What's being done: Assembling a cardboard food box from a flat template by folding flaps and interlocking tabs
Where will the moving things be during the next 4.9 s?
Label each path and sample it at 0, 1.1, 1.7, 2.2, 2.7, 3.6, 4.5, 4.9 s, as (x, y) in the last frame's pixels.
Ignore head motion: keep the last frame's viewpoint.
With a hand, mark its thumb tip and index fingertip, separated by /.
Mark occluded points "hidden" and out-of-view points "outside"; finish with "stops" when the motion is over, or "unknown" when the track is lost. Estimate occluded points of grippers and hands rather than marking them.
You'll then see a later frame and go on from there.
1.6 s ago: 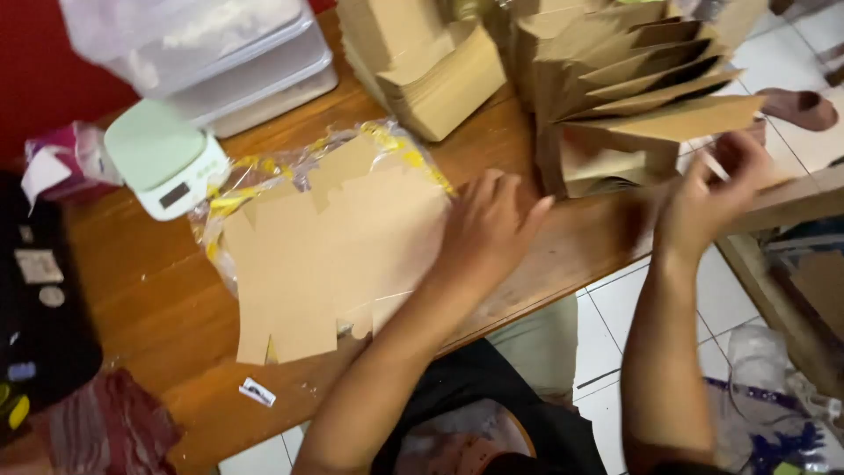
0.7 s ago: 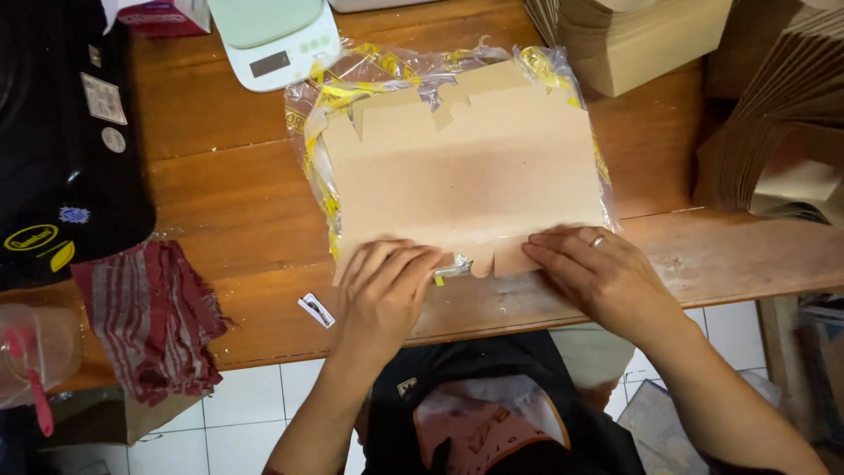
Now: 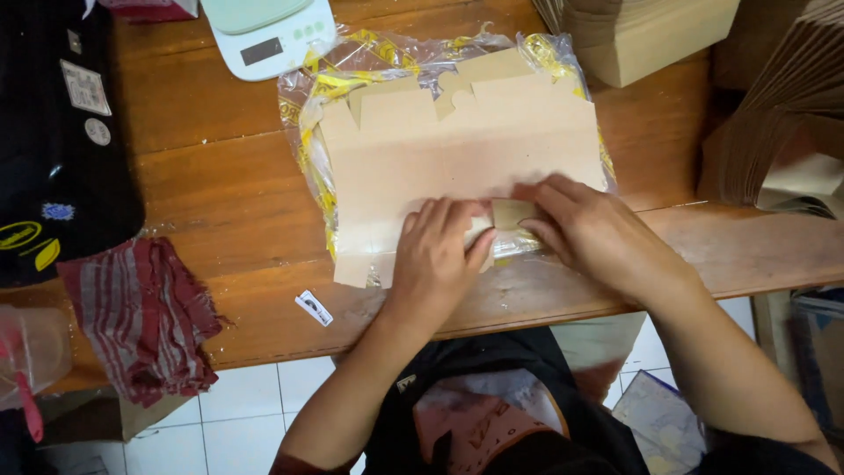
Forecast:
brown cardboard food box template: (462, 178) (468, 174) (472, 187) (464, 201) (451, 202) (464, 206) (462, 195) (462, 197)
left hand: (499, 233)/(481, 213) (531, 264)/(523, 219) (540, 278)/(529, 225) (552, 285)/(523, 242) (519, 253)/(522, 244) (536, 229)/(524, 170) (527, 236)/(520, 174) (527, 237)/(520, 175)
right hand: (517, 225)/(531, 214) (541, 232)/(558, 166) (549, 226)/(566, 178) (512, 153)/(513, 106) (530, 185)/(509, 156) (570, 135)/(553, 108) (553, 155)/(559, 150) (557, 183)/(560, 166)

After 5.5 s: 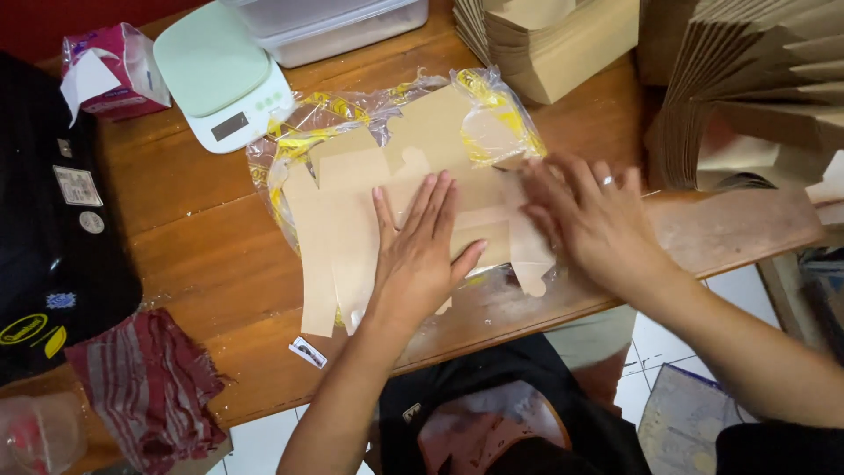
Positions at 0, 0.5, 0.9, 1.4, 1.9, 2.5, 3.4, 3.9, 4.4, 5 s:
brown cardboard food box template: (422, 227) (420, 219) (418, 218) (420, 215) (422, 192) (416, 206) (419, 203) (426, 196) (422, 193) (421, 200)
left hand: (485, 244)/(456, 188) (488, 232)/(453, 176) (488, 233)/(451, 175) (486, 229)/(453, 175) (452, 212)/(441, 191) (431, 281)/(428, 271) (456, 289)/(433, 256) (478, 288)/(439, 252) (483, 287)/(438, 248) (464, 294)/(436, 254)
right hand: (528, 214)/(529, 171) (523, 267)/(527, 255) (516, 249)/(528, 231) (567, 239)/(588, 220) (537, 218)/(539, 191) (459, 285)/(448, 258) (431, 262)/(445, 226) (420, 161)/(429, 131) (423, 149)/(424, 160) (405, 203)/(400, 160)

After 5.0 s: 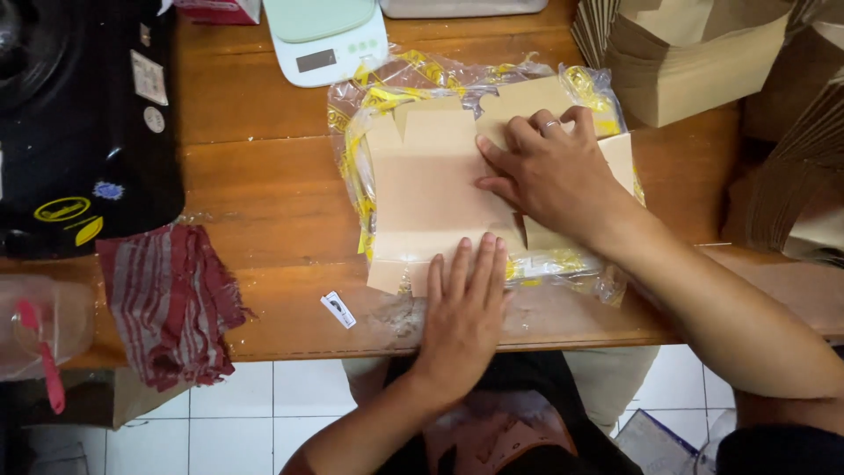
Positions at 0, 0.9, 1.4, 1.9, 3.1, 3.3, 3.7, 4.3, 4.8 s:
brown cardboard food box template: (498, 189) (495, 189) (494, 188) (498, 180) (516, 173) (521, 174) (525, 167) (533, 167) (526, 173)
left hand: (517, 293)/(502, 246) (433, 266)/(443, 246) (436, 289)/(439, 246) (410, 279)/(403, 266) (453, 215)/(418, 146) (449, 193)/(403, 121) (450, 183)/(404, 104) (459, 191)/(425, 147) (457, 197)/(423, 153)
right hand: (480, 187)/(485, 143) (450, 246)/(460, 233) (462, 278)/(458, 258) (479, 256)/(483, 245) (450, 261)/(453, 247) (449, 274)/(426, 247) (454, 264)/(430, 248) (453, 265)/(445, 258) (487, 147)/(468, 97)

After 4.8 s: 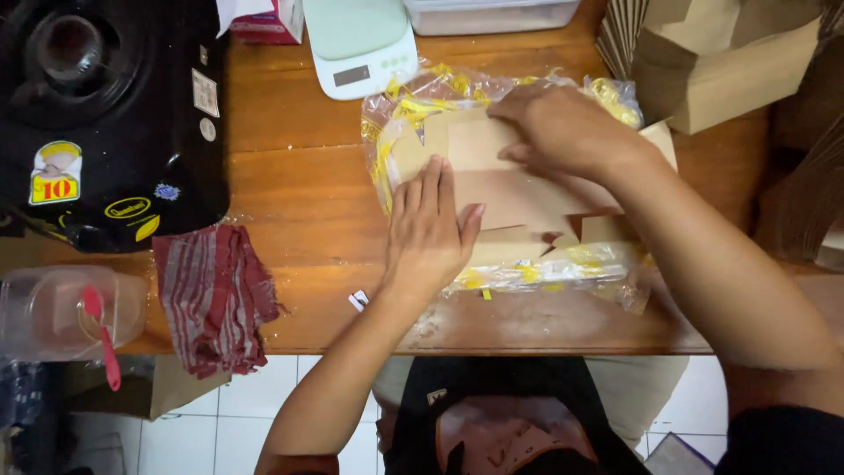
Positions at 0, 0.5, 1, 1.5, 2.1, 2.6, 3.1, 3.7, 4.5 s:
brown cardboard food box template: (547, 185) (546, 189) (552, 193) (553, 192) (503, 190) (517, 190) (515, 194) (513, 176) (516, 173)
left hand: (479, 207)/(448, 165) (482, 203)/(443, 165) (487, 210)/(471, 163) (484, 211)/(466, 165) (540, 330)/(556, 287) (469, 279)/(484, 261) (480, 290)/(482, 262) (512, 282)/(524, 248) (461, 298)/(439, 244)
right hand: (509, 160)/(492, 113) (496, 155)/(498, 147) (489, 200)/(490, 177) (578, 162)/(576, 98) (592, 186)/(596, 200) (574, 253)/(563, 234) (593, 286)/(576, 269) (554, 242)/(559, 222) (591, 268)/(642, 206)

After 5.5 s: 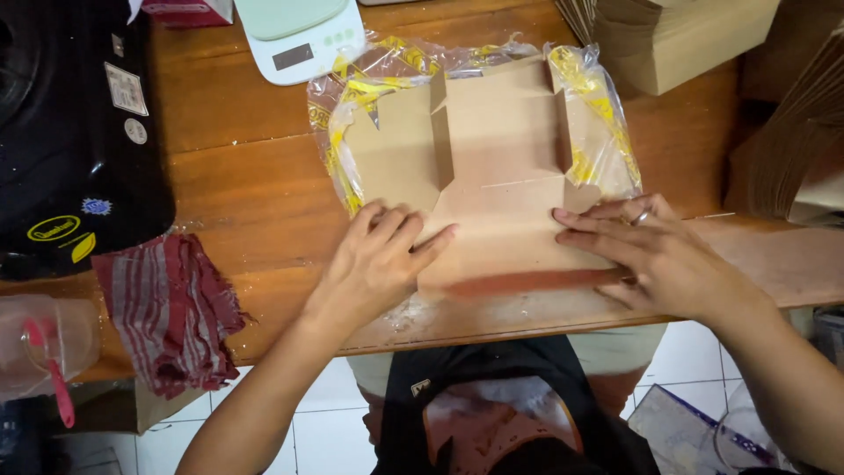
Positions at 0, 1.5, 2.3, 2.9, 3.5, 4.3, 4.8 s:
brown cardboard food box template: (508, 191) (498, 143) (511, 196) (512, 208) (520, 150) (516, 140) (514, 135)
left hand: (412, 243)/(453, 229) (504, 236)/(488, 184) (389, 221)/(452, 210) (397, 238)/(447, 215) (434, 204)/(448, 175) (497, 232)/(507, 188) (463, 214)/(456, 179)
right hand: (595, 283)/(561, 240) (530, 187)/(620, 99) (588, 258)/(580, 217) (601, 211)/(564, 202) (577, 201)/(576, 185) (506, 220)/(517, 172) (593, 196)/(655, 127)

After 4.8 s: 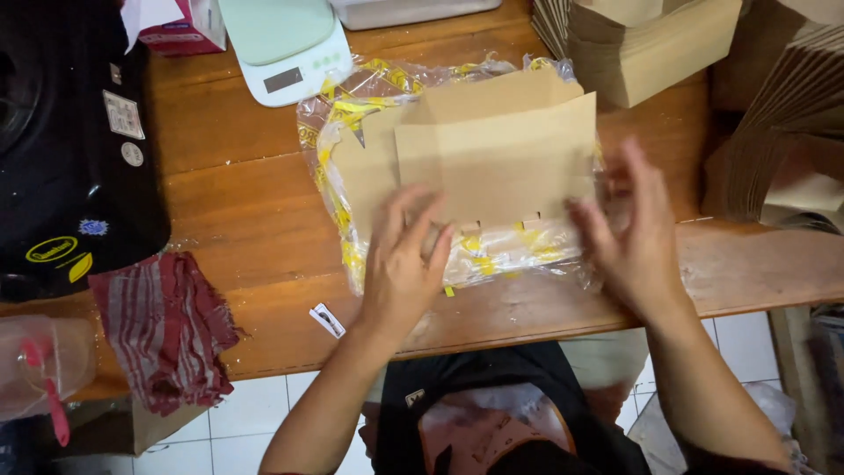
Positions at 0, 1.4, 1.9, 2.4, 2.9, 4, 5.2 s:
brown cardboard food box template: (497, 152) (477, 247) (481, 261) (485, 274) (485, 267) (482, 169) (462, 157)
left hand: (452, 228)/(443, 195) (397, 169)/(399, 132) (403, 195)/(417, 190) (460, 216)/(441, 175) (408, 209)/(383, 178) (504, 139)/(508, 141) (520, 162)/(506, 159)
right hand: (576, 208)/(630, 141) (505, 149)/(494, 114) (525, 169)/(514, 175) (471, 201)/(473, 179) (531, 192)/(554, 125) (559, 140)/(558, 126) (547, 153)/(544, 135)

